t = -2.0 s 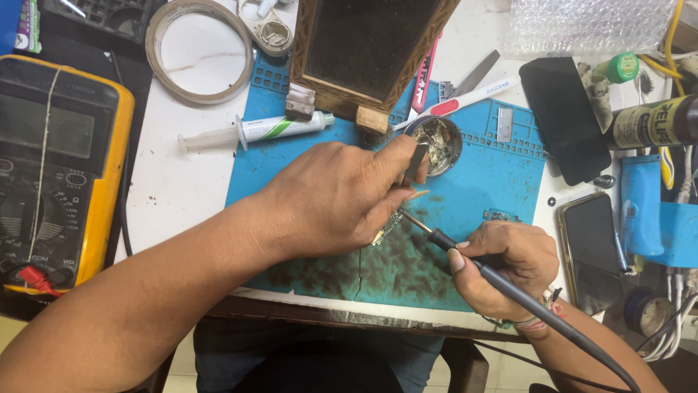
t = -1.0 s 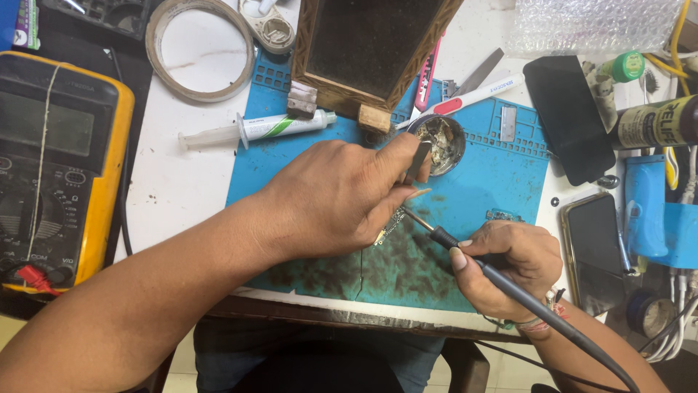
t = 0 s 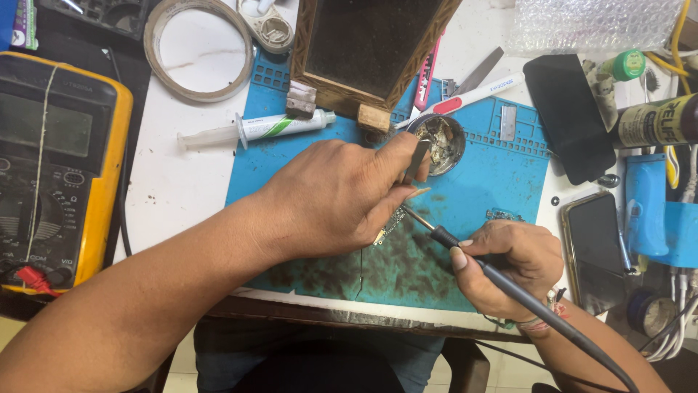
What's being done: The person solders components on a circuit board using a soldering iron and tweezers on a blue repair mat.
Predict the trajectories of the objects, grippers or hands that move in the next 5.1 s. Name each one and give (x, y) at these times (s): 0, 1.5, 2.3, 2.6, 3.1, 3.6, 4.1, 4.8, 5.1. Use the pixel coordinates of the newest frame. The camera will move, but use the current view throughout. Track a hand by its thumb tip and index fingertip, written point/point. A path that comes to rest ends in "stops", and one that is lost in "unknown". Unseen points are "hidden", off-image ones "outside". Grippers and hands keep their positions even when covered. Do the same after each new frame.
soldering iron: (497, 277) (499, 276) (503, 275) (505, 275) (499, 249) (408, 246) (393, 253) (522, 240) (535, 276)
metal tweezers: (417, 162) (417, 161) (416, 161) (415, 162) (347, 106) (249, 88) (238, 83) (403, 150) (411, 167)
small circuit board: (389, 224) (389, 224) (389, 224) (389, 224) (389, 224) (365, 250) (357, 217) (387, 208) (387, 208)
round tin of metal scraps: (437, 144) (437, 144) (437, 144) (437, 144) (457, 125) (463, 142) stops
left hand: (405, 197)/(409, 167) (408, 197)/(411, 165) (408, 197)/(408, 168) (408, 197)/(410, 170) (394, 133)/(380, 103) (312, 106)/(287, 68) (306, 105)/(275, 70) (404, 198)/(406, 169) (404, 210)/(413, 182)
right hand: (459, 248)/(471, 246) (459, 247)/(474, 247) (465, 241)/(476, 241) (465, 241)/(477, 240) (463, 223)/(462, 208) (395, 262)/(374, 215) (358, 237)/(374, 210) (506, 216)/(524, 162) (495, 249)/(513, 238)

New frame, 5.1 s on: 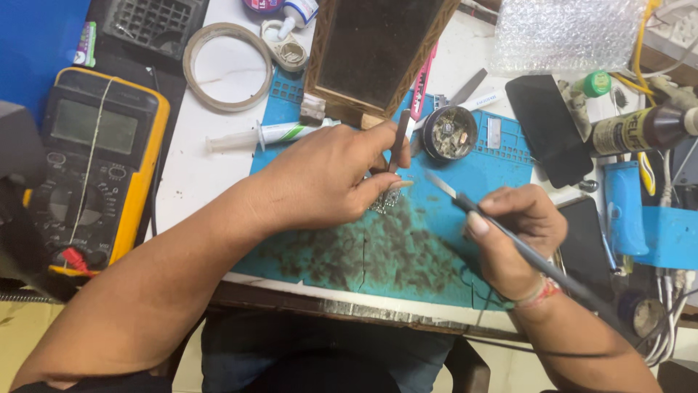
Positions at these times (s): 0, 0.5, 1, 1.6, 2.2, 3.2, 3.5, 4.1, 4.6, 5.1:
soldering iron: (513, 238) (487, 240) (480, 236) stops
metal tweezers: (398, 144) (393, 136) (390, 134) (382, 125) stops
left hand: (395, 181)/(401, 157) (393, 174)/(398, 152) (388, 171)/(392, 150) (386, 161)/(382, 143) stops
right hand: (476, 218)/(490, 208) (442, 222)/(454, 223) (436, 220)/(448, 218) stops

